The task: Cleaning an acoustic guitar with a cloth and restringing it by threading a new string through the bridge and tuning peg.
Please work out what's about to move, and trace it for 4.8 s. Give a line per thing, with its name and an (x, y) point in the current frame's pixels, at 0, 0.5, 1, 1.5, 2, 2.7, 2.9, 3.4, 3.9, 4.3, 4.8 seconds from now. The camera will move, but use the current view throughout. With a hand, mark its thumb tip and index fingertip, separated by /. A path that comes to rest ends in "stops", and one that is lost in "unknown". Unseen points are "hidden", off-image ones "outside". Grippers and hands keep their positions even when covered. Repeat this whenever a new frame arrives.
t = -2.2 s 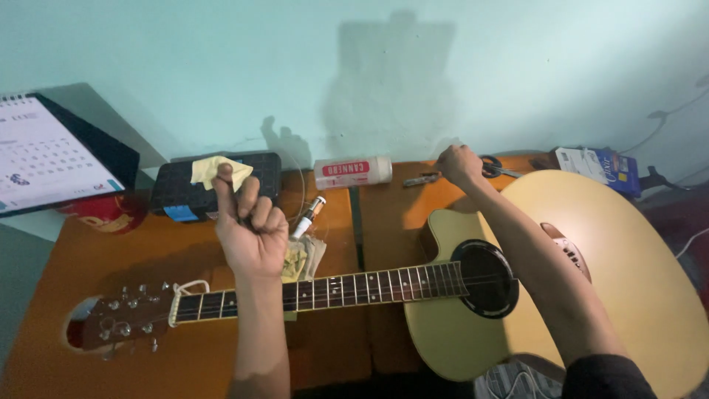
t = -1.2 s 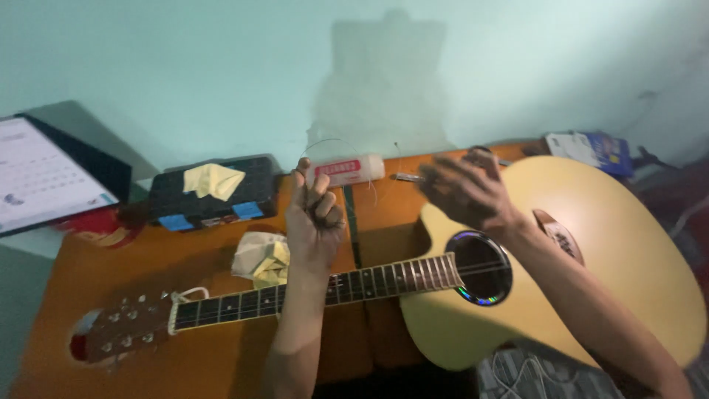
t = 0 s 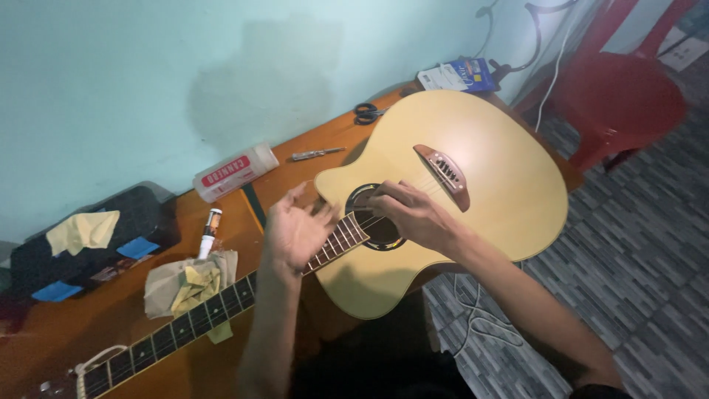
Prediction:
thin metal guitar string: (338, 211) (295, 201) (311, 210) (314, 201) (308, 212) (320, 204) (319, 199) (324, 200) (335, 201) (370, 177) (422, 203)
left hand: (303, 179)/(324, 188) (387, 197)/(386, 185) (454, 164)/(450, 165) (446, 169)/(443, 173) (444, 176)/(442, 178) (444, 177)/(443, 177) (446, 177)/(444, 178) (450, 178)/(443, 181) (435, 184)/(438, 186) (446, 186)/(444, 175) (424, 165)/(417, 158)
right hand: (377, 218)/(368, 208) (395, 191)/(396, 197) (461, 176)/(454, 168) (463, 177)/(451, 171) (477, 176)/(467, 162) (467, 177)/(457, 181) (465, 177)/(455, 181) (465, 179)/(458, 186) (453, 204)/(456, 202) (452, 190)/(456, 190) (459, 194)/(453, 192)

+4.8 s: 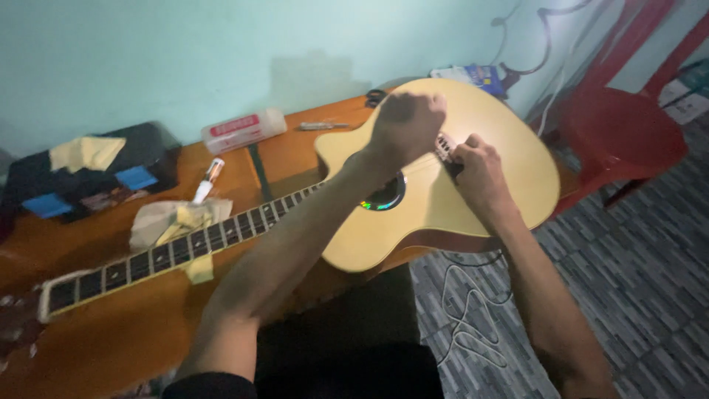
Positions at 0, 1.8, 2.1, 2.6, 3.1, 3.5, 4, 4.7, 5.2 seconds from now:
thin metal guitar string: (423, 158) outside outside outside outside (11, 308) (30, 299) (28, 309) (19, 314)
left hand: (430, 120)/(425, 111) outside outside outside outside (1, 325)/(0, 322) (20, 333)/(15, 323) (32, 327)/(25, 325) outside
right hand: (459, 164)/(454, 163) (271, 224)/(254, 205) (65, 297)/(33, 265) outside outside (29, 294)/(36, 294) (47, 276)/(63, 276) (34, 298)/(35, 298) (88, 249)/(91, 245)

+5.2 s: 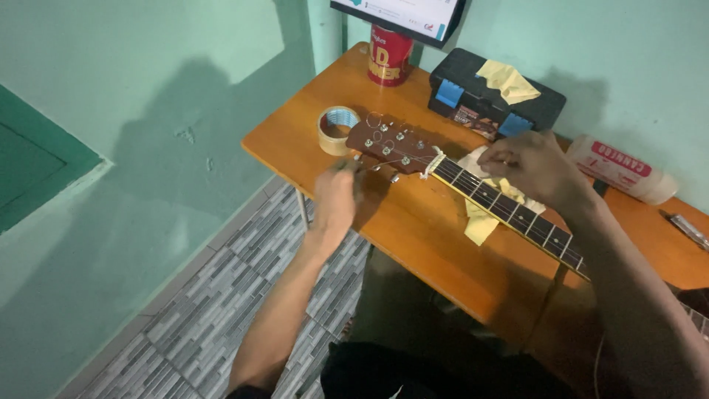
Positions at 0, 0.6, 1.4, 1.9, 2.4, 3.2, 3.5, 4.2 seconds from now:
thin metal guitar string: (410, 161) (404, 165) (405, 178) (401, 189) (397, 192) (401, 188) (399, 193) (399, 194)
left hand: (348, 182)/(363, 175) (364, 183)/(353, 172) (387, 172)/(396, 166) (396, 168)/(400, 165) (397, 170)/(398, 165) (399, 174)/(399, 167) stops
right hand: (482, 164)/(481, 162) (439, 180)/(440, 174) (442, 174)/(437, 171) (439, 173)/(438, 171) (430, 195)/(431, 181) (438, 184)/(446, 173) (440, 175)/(445, 180) (434, 175)/(447, 179)

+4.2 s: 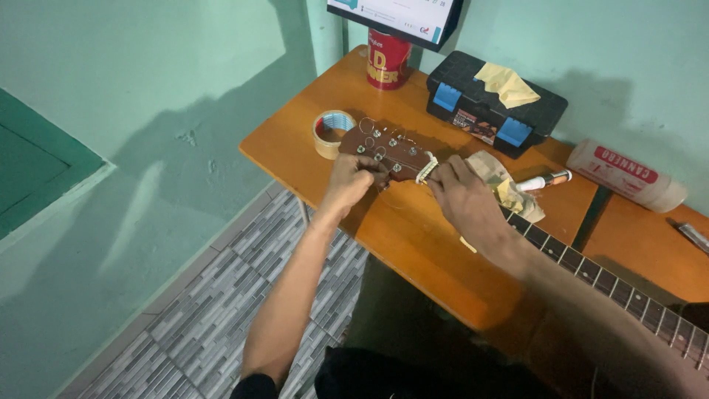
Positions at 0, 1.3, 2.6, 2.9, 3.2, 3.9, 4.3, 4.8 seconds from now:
thin metal guitar string: (390, 199) (403, 209) (406, 206) (407, 205) (408, 205) (416, 196) stops
left hand: (387, 181)/(393, 174) (404, 178)/(397, 184) (403, 195)/(381, 188) (383, 181)/(387, 187) (403, 191)/(386, 200) (396, 187)/(386, 189) (391, 183)/(388, 206) (388, 180)/(389, 209)
right hand: (426, 181)/(439, 185) (436, 245)/(424, 238) (438, 237)/(421, 233) (438, 234)/(422, 233) (441, 241)/(424, 236) (447, 226)/(429, 226) stops

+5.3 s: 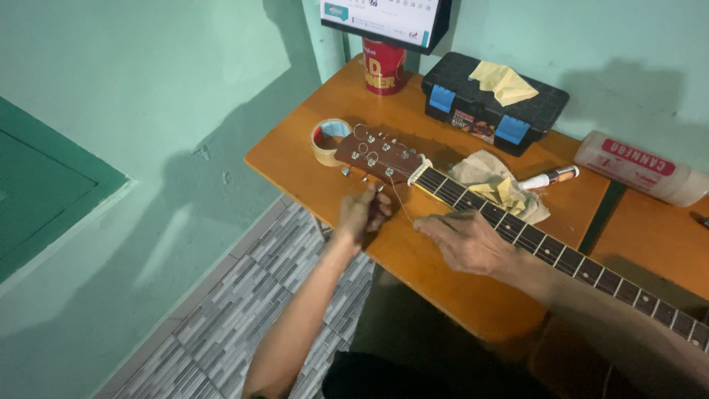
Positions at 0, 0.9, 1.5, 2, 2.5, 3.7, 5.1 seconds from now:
thin metal guitar string: (401, 202) (401, 198) (402, 203) (403, 199) (401, 200) (421, 151) (400, 158)
left hand: (370, 184)/(385, 202) (375, 190)/(379, 195) (375, 186)/(383, 196) (374, 187)/(382, 195) (375, 188)/(380, 195) (412, 165)/(412, 138) (390, 174)/(390, 158)
right hand: (434, 228)/(414, 227) (434, 229)/(414, 230) (432, 229)/(413, 229) (435, 227)/(414, 226) (433, 227)/(412, 227) (448, 118)/(442, 127) (406, 160)/(410, 138)

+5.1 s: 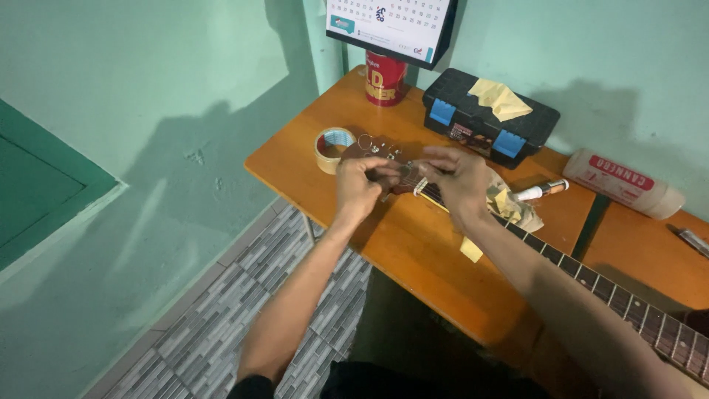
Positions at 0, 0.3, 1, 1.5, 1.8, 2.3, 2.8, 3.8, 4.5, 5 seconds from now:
thin metal guitar string: (410, 166) (405, 175) (395, 170) (404, 166) (405, 168) (402, 164) (401, 169) (404, 170) (399, 176) (401, 176)
left hand: (399, 181)/(399, 166) (401, 180)/(395, 166) (399, 174)/(390, 164) (401, 178)/(396, 168) (400, 171)/(397, 166) (403, 169)/(404, 165) (398, 174)/(397, 173) (402, 177)/(399, 176) (395, 180)/(390, 179) (385, 189)/(381, 189)
right hand: (417, 168)/(421, 147) (413, 174)/(405, 166) (405, 170)/(399, 165) (413, 147)/(410, 149) (415, 148)/(408, 145) (412, 163)/(404, 155) (420, 151)/(414, 139) (407, 173)/(410, 164) (409, 180)/(408, 164) (406, 169)/(400, 166)

